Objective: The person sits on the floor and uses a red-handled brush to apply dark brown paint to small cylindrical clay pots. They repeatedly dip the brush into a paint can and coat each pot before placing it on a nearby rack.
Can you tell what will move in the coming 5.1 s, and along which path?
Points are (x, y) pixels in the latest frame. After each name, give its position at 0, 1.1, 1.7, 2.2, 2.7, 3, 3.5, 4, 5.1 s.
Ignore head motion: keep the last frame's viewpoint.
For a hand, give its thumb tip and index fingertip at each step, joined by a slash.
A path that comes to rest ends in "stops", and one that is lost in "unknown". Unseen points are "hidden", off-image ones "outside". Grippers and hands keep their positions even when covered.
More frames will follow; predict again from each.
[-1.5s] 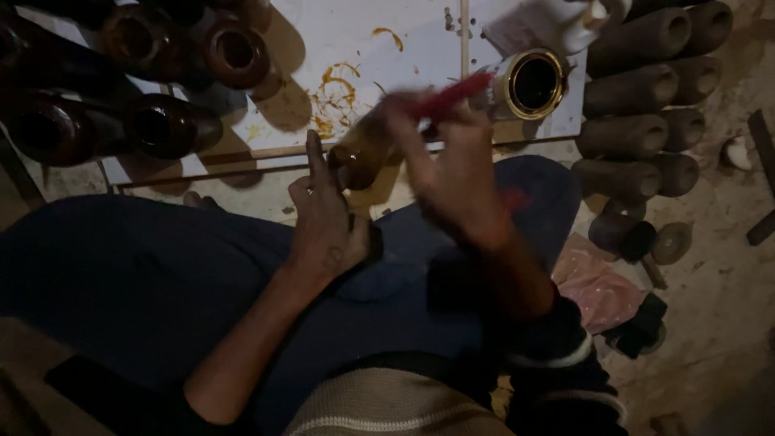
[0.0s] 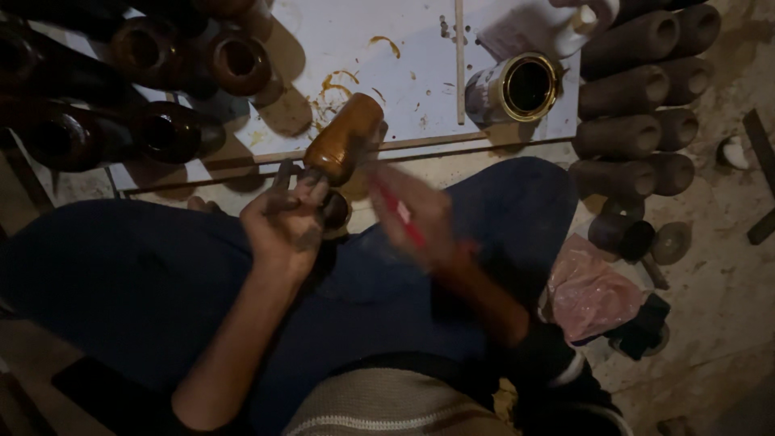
red-handled paintbrush: (394, 206) (413, 223) (463, 206) (468, 191) (464, 190) (464, 191) (463, 191) (468, 191) (478, 185)
cylindrical clay pot: (344, 138) (365, 139) (364, 140) (242, 115) (239, 125) (245, 121) (249, 125) (238, 122) (265, 119)
left hand: (290, 198)/(294, 159) (362, 213)/(308, 124) (344, 182)/(267, 98) (277, 141)/(176, 11) (276, 152)/(229, 38) (264, 158)/(233, 42) (250, 177)/(213, 40) (229, 159)/(201, 24) (288, 155)/(240, 43)
right hand: (371, 192)/(373, 168) (397, 198)/(389, 181) (450, 202)/(449, 185) (454, 191)/(453, 171) (451, 189)/(450, 170) (451, 190)/(448, 171) (451, 191)/(450, 170) (453, 188)/(453, 165) (461, 178)/(463, 155)

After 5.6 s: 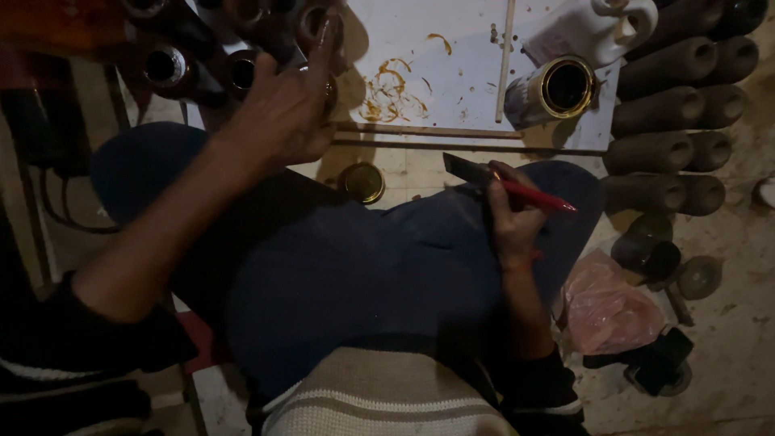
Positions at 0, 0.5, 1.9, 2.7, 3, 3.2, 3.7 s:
red-handled paintbrush: (505, 184) (506, 186) (504, 235) (506, 217) stops
cylindrical clay pot: (325, 94) (312, 79) (323, 55) (335, 53) stops
left hand: (320, 131)/(327, 20) (322, 121)/(344, 30) (344, 86)/outside (358, 93)/outside stops
right hand: (491, 175)/(495, 155) (491, 176)/(493, 157) (488, 241)/(491, 222) (493, 217)/(493, 203) stops

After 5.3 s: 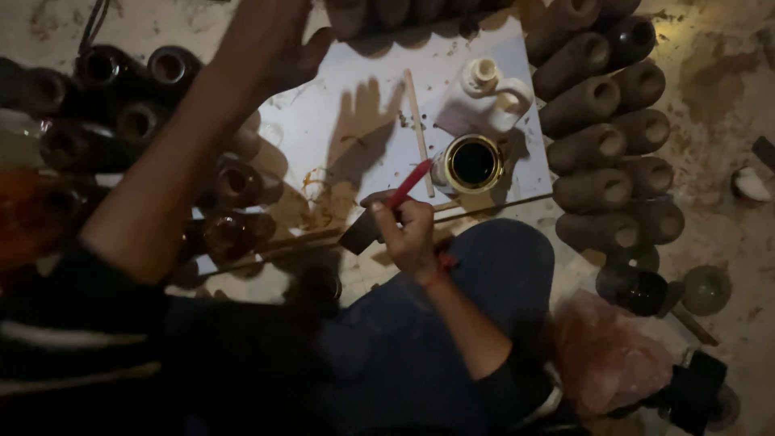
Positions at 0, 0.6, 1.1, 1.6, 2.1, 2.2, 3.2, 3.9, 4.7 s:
red-handled paintbrush: (390, 203) (397, 206) (575, 164) (539, 144) (591, 163) (576, 158) (464, 260) (460, 242) (435, 288)
cylindrical clay pot: hidden hidden (310, 121) (341, 226) (349, 218) (351, 219) (355, 213) (352, 213) (368, 221)
right hand: (373, 203)/(363, 201) (382, 201)/(370, 203) (560, 140)/(561, 139) (507, 137)/(515, 126) (578, 138)/(564, 140) (568, 134)/(557, 139) (423, 242)/(429, 228) (426, 237)/(424, 225) (396, 271)/(407, 257)

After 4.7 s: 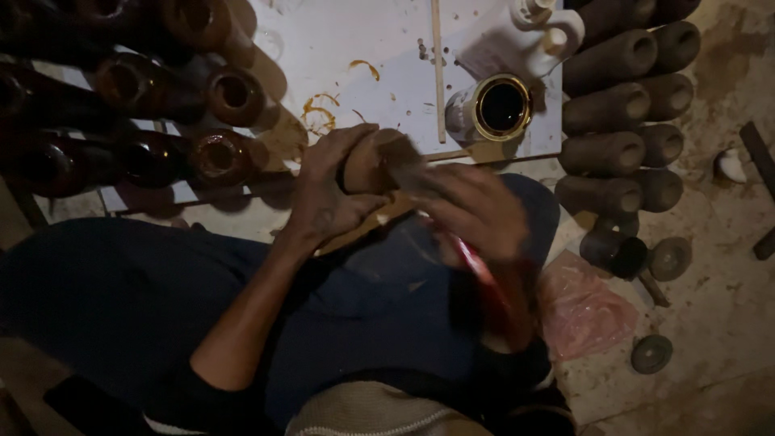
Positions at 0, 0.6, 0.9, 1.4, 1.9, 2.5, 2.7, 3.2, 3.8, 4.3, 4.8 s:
red-handled paintbrush: (454, 236) (467, 248) (467, 233) (491, 171) (472, 166) (493, 183) (482, 179) (475, 183) (581, 114) (579, 116) (607, 127)
cylindrical clay pot: (369, 162) (368, 166) (368, 167) (368, 169) (369, 170) (368, 170) (367, 167) (365, 162) (342, 147) (357, 148) (363, 167)
left hand: (388, 199)/(373, 129) (382, 193)/(369, 134) (372, 188)/(368, 137) (368, 183)/(364, 140) (374, 180)/(364, 141) (373, 181)/(364, 140) (365, 180)/(365, 139) (371, 177)/(360, 132) (374, 171)/(339, 120) (377, 181)/(357, 132) (396, 196)/(353, 129)
right hand: (417, 215)/(424, 202) (433, 232)/(423, 217) (438, 192)/(436, 182) (462, 165)/(461, 157) (455, 165)/(451, 167) (461, 173)/(462, 159) (455, 174)/(451, 166) (449, 178)/(455, 172) (556, 97)/(557, 94) (548, 99)/(545, 98) (596, 109)/(582, 119)

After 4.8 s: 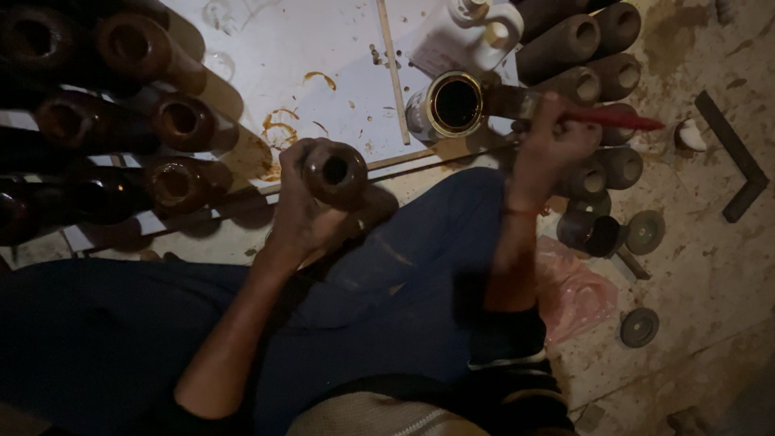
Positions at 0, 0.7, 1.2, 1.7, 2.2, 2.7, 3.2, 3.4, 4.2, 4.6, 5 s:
red-handled paintbrush: (567, 111) (410, 253) (432, 264) (407, 259) (392, 277) (461, 196) (443, 160) (485, 149) (537, 109) (540, 105) (555, 113)
cylindrical clay pot: (332, 177) (334, 171) (335, 174) (333, 173) (321, 168) (323, 167) (334, 180) (333, 179) (301, 148) stops
left hand: (369, 201)/(317, 140) (337, 194)/(324, 145) (337, 199)/(327, 151) (356, 195)/(318, 145) (362, 189)/(305, 136) (358, 176)/(302, 138) (371, 201)/(325, 143) (368, 204)/(324, 145) (344, 158)/(287, 106) (347, 157)/(277, 89) (324, 175)/(244, 126)
right hand: (553, 95)/(542, 107) (395, 238)/(384, 208) (410, 251)/(392, 233) (391, 253)/(380, 230) (379, 262)/(367, 243) (453, 193)/(439, 179) (457, 147)/(431, 155) (499, 141)/(473, 136) (515, 88)/(512, 78) (519, 76)/(510, 75) (560, 78)/(537, 87)

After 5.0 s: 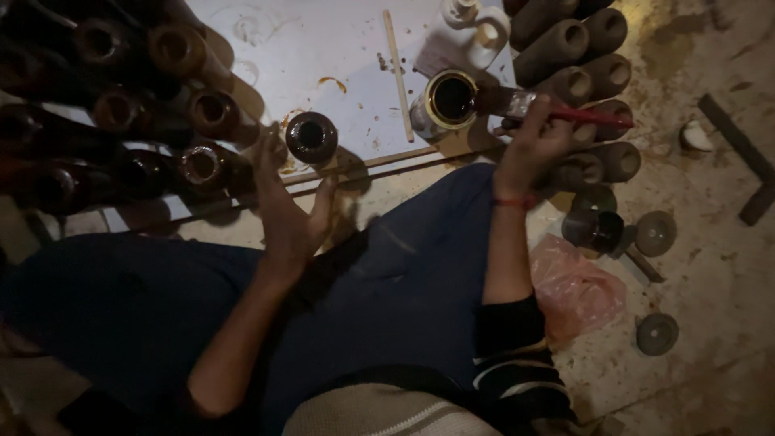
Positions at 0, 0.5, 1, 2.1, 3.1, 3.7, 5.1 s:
red-handled paintbrush: (551, 110) (543, 111) (460, 125) (410, 196) (415, 166) (420, 155) (414, 153)
cylindrical clay pot: (311, 139) (304, 131) (322, 151) (333, 160) (340, 161) stops
left hand: (335, 169)/(264, 120) (360, 166)/(326, 82) (283, 187)/(240, 152) (273, 190)/(274, 163) (310, 198)/(291, 164) (316, 197)/(292, 160) (306, 190)/(284, 155)
right hand: (552, 77)/(532, 87) (551, 80)/(528, 101) (469, 112)/(447, 112) (379, 184)/(372, 172) (388, 162)/(383, 149) (393, 162)/(391, 146) (401, 151)/(391, 147)

